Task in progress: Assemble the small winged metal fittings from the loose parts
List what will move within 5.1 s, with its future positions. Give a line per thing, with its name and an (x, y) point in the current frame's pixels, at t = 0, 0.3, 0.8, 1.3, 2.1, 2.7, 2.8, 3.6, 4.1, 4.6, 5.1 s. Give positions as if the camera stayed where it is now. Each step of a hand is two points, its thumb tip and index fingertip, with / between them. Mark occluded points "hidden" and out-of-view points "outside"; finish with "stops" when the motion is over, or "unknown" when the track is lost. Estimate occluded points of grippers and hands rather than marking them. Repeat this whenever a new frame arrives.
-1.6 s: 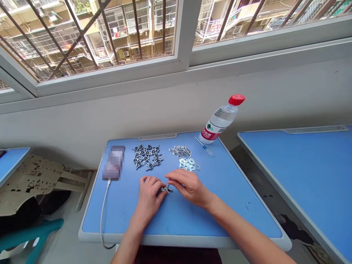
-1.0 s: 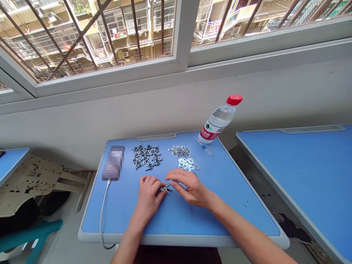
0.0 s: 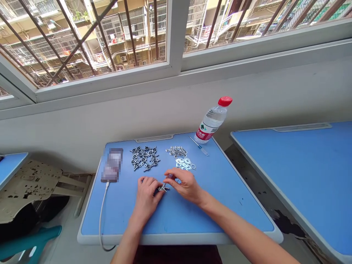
winged metal fitting: (163, 188) (161, 187) (164, 182) (164, 181) (163, 185) (164, 185) (164, 185) (164, 187) (163, 186) (166, 189) (166, 188)
small thin screwdriver: (166, 183) (169, 180) (177, 168) (179, 165) (179, 171) hidden hidden hidden hidden (177, 178) (170, 179)
left hand: (162, 188)/(163, 188) (163, 190)/(162, 184) (160, 189)/(162, 176) (164, 182)/(164, 180) (163, 184)/(164, 185) (163, 184)/(164, 185) (163, 185)/(164, 185) (164, 186)/(164, 187) stops
right hand: (165, 179)/(165, 177) (166, 177)/(166, 179) (178, 162)/(175, 160) (180, 163)/(177, 161) (179, 171)/(177, 175) (180, 179)/(181, 184) (180, 178)/(179, 184) (174, 182)/(169, 187) (170, 182)/(166, 183) (174, 169)/(172, 178) (170, 174)/(169, 183)

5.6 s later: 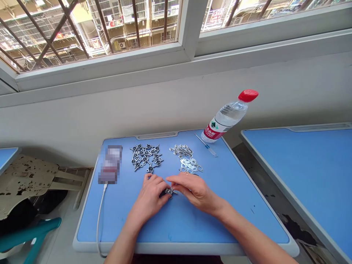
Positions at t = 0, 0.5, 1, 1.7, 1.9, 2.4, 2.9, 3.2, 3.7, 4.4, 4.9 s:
right hand: (175, 186)/(167, 184) (177, 187)/(166, 180) (180, 185)/(165, 179) (180, 187)/(164, 182) (178, 186)/(168, 184) (178, 186)/(168, 185) (177, 187)/(169, 185) (182, 184)/(170, 184) (180, 182)/(170, 177) (180, 181)/(170, 176) (178, 179)/(173, 179)

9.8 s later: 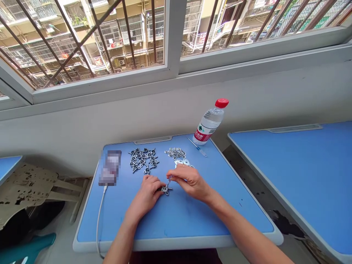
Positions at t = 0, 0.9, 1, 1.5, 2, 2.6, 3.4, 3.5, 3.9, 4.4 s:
right hand: (172, 175)/(167, 180) (168, 180)/(161, 181) (168, 180)/(161, 181) (166, 185)/(152, 188) (165, 181)/(153, 183) (162, 183)/(159, 186) (162, 182)/(158, 185) (162, 182)/(159, 186) (165, 180)/(160, 181) (171, 174)/(167, 176)

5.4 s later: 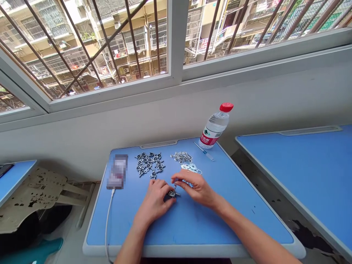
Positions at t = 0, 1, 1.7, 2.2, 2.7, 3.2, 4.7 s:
winged metal fitting: (172, 194) (173, 192) (173, 193) (173, 194) (168, 180) (167, 151) (167, 151)
small thin screwdriver: (175, 186) (177, 184) (176, 187) (177, 188) (185, 172) (192, 166) (188, 169)
left hand: (173, 197)/(175, 193) (172, 194)/(175, 192) (172, 194)/(174, 193) (171, 193)/(174, 192) (168, 181)/(169, 178) (167, 149)/(167, 149) (153, 183)/(156, 177)
right hand: (177, 181)/(171, 180) (178, 179)/(173, 179) (177, 181)/(172, 184) (175, 179)/(172, 181) (193, 161)/(189, 159) (203, 155)/(196, 153) (193, 159)/(190, 157)

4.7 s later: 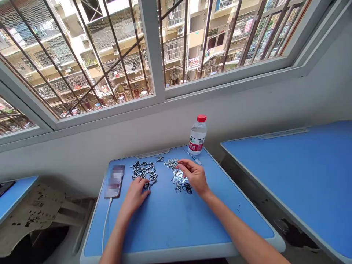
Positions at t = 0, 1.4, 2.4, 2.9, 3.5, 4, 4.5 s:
small thin screwdriver: (176, 174) (180, 175) (186, 172) hidden hidden hidden hidden
winged metal fitting: (147, 186) (164, 198) stops
small silver metal lever: hidden hidden hidden hidden (179, 167) (167, 187) (166, 190)
left hand: (148, 191)/(150, 184) (172, 203)/(164, 198) (159, 185)/(162, 185) (160, 184)/(164, 188) (164, 205)/(167, 195) (164, 203)/(165, 196) (165, 199)/(166, 196)
right hand: (178, 164)/(177, 163) (178, 164)/(178, 164) (184, 160)/(183, 160) (183, 164)/(182, 165) (182, 167)/(181, 169) (170, 182)/(171, 186) (169, 188)/(165, 190)

